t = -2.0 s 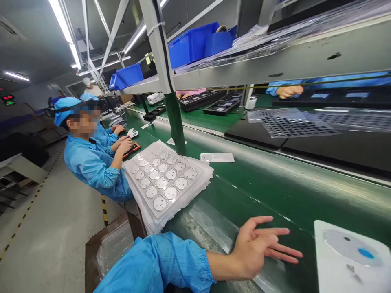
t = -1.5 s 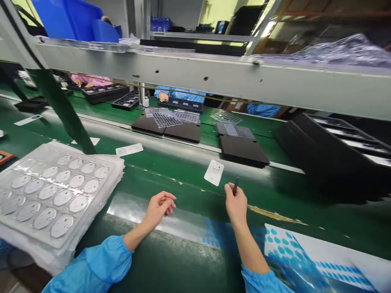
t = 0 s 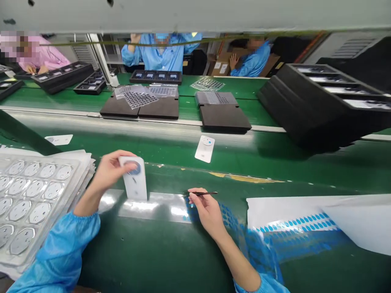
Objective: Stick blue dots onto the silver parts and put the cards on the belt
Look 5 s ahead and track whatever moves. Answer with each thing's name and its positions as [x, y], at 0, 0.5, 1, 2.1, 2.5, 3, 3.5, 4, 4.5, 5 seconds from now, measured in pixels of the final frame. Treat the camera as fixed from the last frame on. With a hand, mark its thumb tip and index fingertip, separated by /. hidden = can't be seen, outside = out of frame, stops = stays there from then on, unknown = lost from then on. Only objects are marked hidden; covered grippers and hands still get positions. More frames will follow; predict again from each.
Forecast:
black tweezers: [203, 193] [200, 205] [194, 200] [183, 191] [183, 192] [182, 190] [180, 190] [181, 190] [182, 190] [196, 196]
white card with silver disc: [134, 178] [171, 229] [166, 232] [169, 232] [169, 231] stops
left hand: [138, 165]/[133, 158] [168, 226]/[173, 200] [162, 228]/[166, 200] stops
right hand: [192, 193]/[189, 192] [193, 207]/[190, 211] [186, 201]/[184, 205] [174, 193]/[176, 200] [175, 195]/[176, 200] [173, 193]/[175, 200] [171, 193]/[175, 200] [171, 193]/[175, 199] [172, 195]/[175, 200] [189, 197]/[184, 198]

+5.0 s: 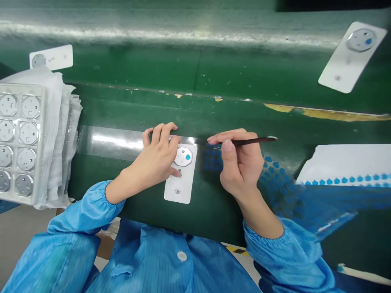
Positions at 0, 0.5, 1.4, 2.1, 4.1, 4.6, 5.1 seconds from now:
black tweezers: [244, 142] [221, 147] [200, 166] [196, 164] [240, 125] [240, 127] [212, 143]
white card with silver disc: [181, 173] [197, 174] [182, 171] [176, 170] [281, 50] stops
white card with silver disc: [51, 59] [51, 59] [51, 59] [51, 59] hidden [182, 179] [179, 181]
left hand: [174, 170]/[178, 145] [193, 171]/[189, 141] [186, 156]/[176, 135] [181, 154]/[172, 142] unknown
right hand: [229, 143]/[218, 144] [202, 155]/[197, 153] [186, 166]/[187, 174] [181, 166]/[181, 171] [228, 127]/[219, 132] [228, 130]/[220, 135] [197, 147]/[196, 152]

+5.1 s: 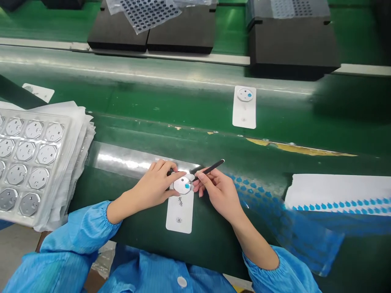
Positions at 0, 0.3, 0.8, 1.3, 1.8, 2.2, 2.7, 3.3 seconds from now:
black tweezers: [208, 169] [208, 169] [209, 170] [209, 170] [220, 177] [204, 179] [197, 188] [193, 190]
white card with silver disc: [181, 203] [180, 201] [181, 200] [182, 199] [186, 208] [196, 208] [182, 198] [177, 198]
left hand: [177, 193]/[185, 175] [178, 192]/[186, 176] [178, 193]/[186, 175] [179, 200]/[186, 174] [183, 202]/[185, 177] [193, 200]/[194, 173] [184, 180]/[177, 166] [181, 179]/[171, 171]
right hand: [196, 172]/[195, 176] [197, 171]/[195, 175] [196, 172]/[196, 175] [196, 173]/[196, 176] [210, 180]/[204, 177] [189, 186]/[190, 190] [185, 191]/[183, 193] [182, 193]/[185, 200]

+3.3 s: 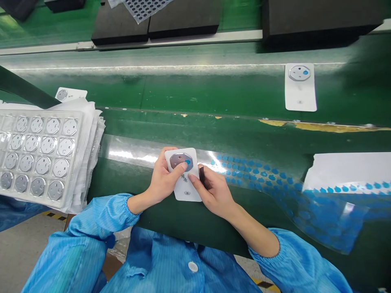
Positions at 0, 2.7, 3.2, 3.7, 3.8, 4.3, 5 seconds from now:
black tweezers: [202, 173] [223, 156] [232, 152] [243, 145] [240, 146] [234, 147] [215, 143]
white card with silver disc: [185, 174] [258, 81] stops
white card with silver disc: [71, 95] [71, 95] [71, 95] [88, 83] [84, 62] [187, 179] [188, 182]
right hand: [191, 176]/[194, 184] [221, 154]/[213, 147] [224, 153]/[215, 146] [233, 145]/[226, 146] [231, 145]/[224, 149] [226, 148]/[221, 153] [205, 144]/[203, 152]

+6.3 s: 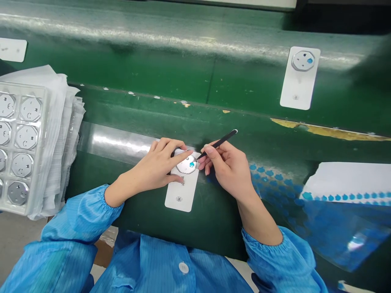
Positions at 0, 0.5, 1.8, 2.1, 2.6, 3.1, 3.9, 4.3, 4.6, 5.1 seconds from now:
black tweezers: [216, 145] [248, 157] [197, 175] [194, 177] [194, 177] [192, 179] [190, 178] [224, 154] [260, 128] [254, 152]
white card with silver disc: [183, 181] [180, 186] [176, 170] [171, 165] [172, 164] [170, 163] [154, 147] [221, 83] [262, 47] [262, 47]
white card with silver disc: [12, 50] [12, 50] [12, 50] [12, 50] [12, 50] [12, 50] [12, 50] [12, 50] [12, 50] [105, 73]
left hand: [179, 179]/[193, 153] [180, 182]/[184, 159] [187, 162]/[177, 154] [178, 156]/[168, 147] [178, 156]/[166, 150] [175, 154]/[162, 151] [153, 132]/[148, 127] [163, 135]/[162, 123] [131, 94]/[125, 77] [143, 91]/[133, 76]
right hand: [204, 145]/[202, 151] [229, 156]/[216, 157] [183, 177]/[183, 177] [180, 179]/[175, 164] [181, 178]/[175, 164] [180, 178]/[175, 166] [178, 178]/[180, 187] [258, 103]/[237, 126] [245, 124]/[245, 116] [251, 149]/[234, 138]

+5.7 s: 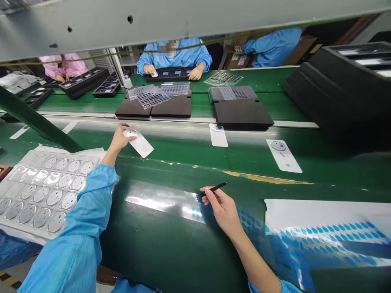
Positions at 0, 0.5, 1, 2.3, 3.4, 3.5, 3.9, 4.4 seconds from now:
black tweezers: [212, 189] [208, 197] [202, 195] [196, 193] [192, 198] [193, 199] stops
white card with silver disc: [138, 142] [174, 218] [175, 222] [176, 220] [184, 213] stops
left hand: [137, 139]/[128, 126] [177, 212]/[185, 196] [174, 224]/[181, 201] [175, 222]/[182, 200] [186, 214]/[179, 195] [186, 215]/[178, 195] [187, 217]/[181, 197] [188, 216]/[182, 196]
right hand: [205, 189]/[199, 191] [199, 198]/[198, 203] [194, 195]/[194, 201] [186, 195]/[188, 201] [184, 204]/[182, 205] [183, 204]/[183, 207] [183, 203]/[189, 214] [183, 202]/[189, 214]

